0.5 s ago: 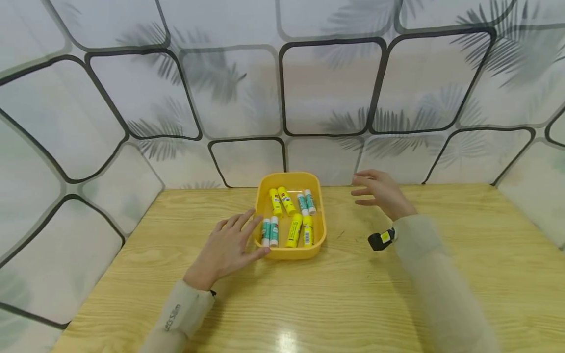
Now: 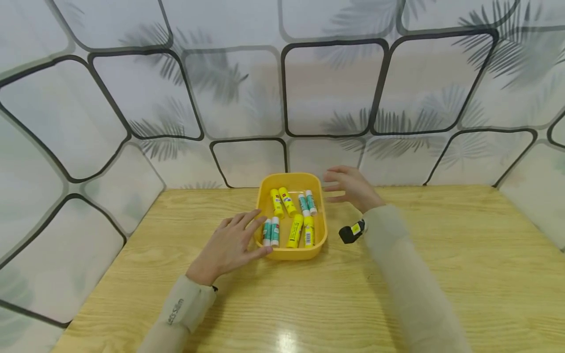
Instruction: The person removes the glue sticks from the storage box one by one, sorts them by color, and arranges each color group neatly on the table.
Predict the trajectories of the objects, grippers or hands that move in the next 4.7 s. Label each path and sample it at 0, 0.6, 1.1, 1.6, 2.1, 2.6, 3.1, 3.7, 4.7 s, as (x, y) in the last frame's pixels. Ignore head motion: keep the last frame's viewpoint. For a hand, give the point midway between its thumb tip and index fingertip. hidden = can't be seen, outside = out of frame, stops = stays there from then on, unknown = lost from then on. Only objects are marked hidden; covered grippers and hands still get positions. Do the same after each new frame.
yellow glue stick: (288, 201) (288, 201) (288, 201) (288, 201) (288, 201) (281, 205) (280, 206) (277, 206) (298, 185)
right hand: (325, 172) (300, 175) (296, 178) (292, 180) (287, 185) (281, 189) (281, 190) (276, 196) (297, 178)

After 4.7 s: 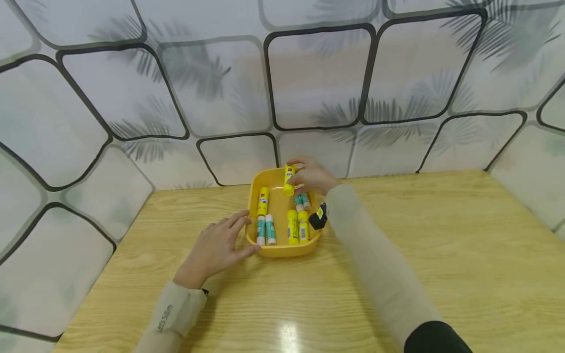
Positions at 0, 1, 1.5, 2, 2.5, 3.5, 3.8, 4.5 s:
yellow glue stick: (289, 180) (328, 187) (340, 194) (351, 199) (355, 205) (361, 212) stops
right hand: (288, 173) (326, 181) (337, 188) (348, 192) (352, 198) (357, 205) stops

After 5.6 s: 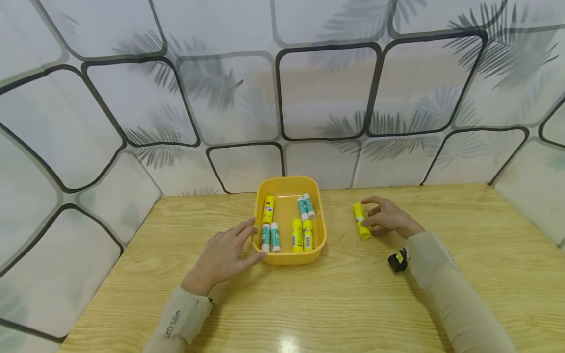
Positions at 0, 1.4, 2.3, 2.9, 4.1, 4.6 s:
right hand: (361, 212) (355, 196) (327, 177) (294, 181) (273, 194) (271, 197)

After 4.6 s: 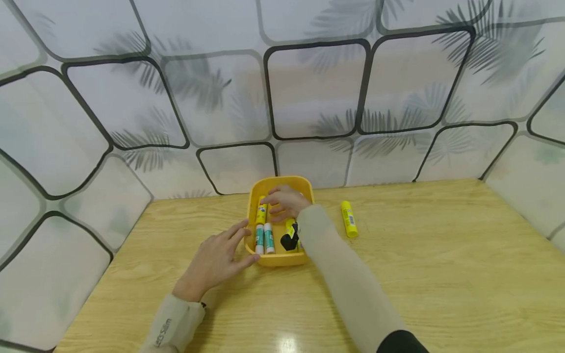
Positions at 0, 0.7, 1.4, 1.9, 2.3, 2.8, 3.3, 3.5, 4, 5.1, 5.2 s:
yellow glue stick: (261, 211) (261, 211) (258, 211) (271, 198) (279, 192) (291, 189) (305, 190) (312, 191) (326, 191) (355, 200) (355, 201)
right hand: (264, 198) (260, 199) (256, 205) (267, 193) (277, 186) (288, 184) (304, 185) (311, 185) (325, 186) (352, 195) (354, 196)

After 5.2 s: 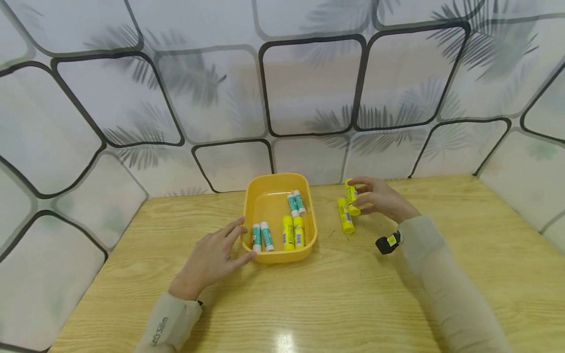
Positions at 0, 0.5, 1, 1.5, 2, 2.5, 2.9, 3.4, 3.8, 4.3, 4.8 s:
yellow glue stick: (351, 197) (360, 204) (360, 211) (359, 215) stops
right hand: (350, 193) (357, 200) (357, 208) (356, 210) (354, 209) (356, 198) (342, 183) (316, 179) (303, 185) (289, 190) (268, 194)

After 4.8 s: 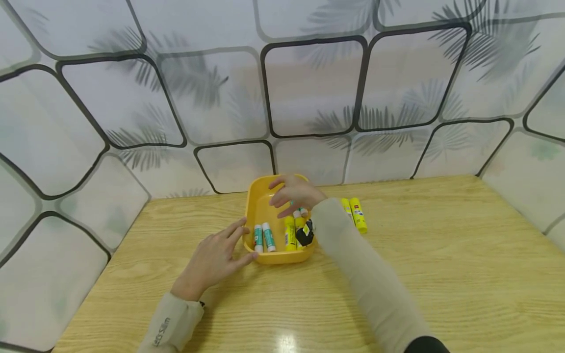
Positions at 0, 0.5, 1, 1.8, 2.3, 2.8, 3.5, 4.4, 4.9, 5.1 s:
green and white glue stick: (268, 237) (268, 237) (268, 237) (266, 240) (266, 241) (267, 226) (279, 211) (291, 199) (305, 204) (311, 204)
right hand: (269, 195) (264, 206) (263, 215) (263, 227) (259, 231) (264, 213) (274, 202) (287, 190) (301, 194) (306, 195)

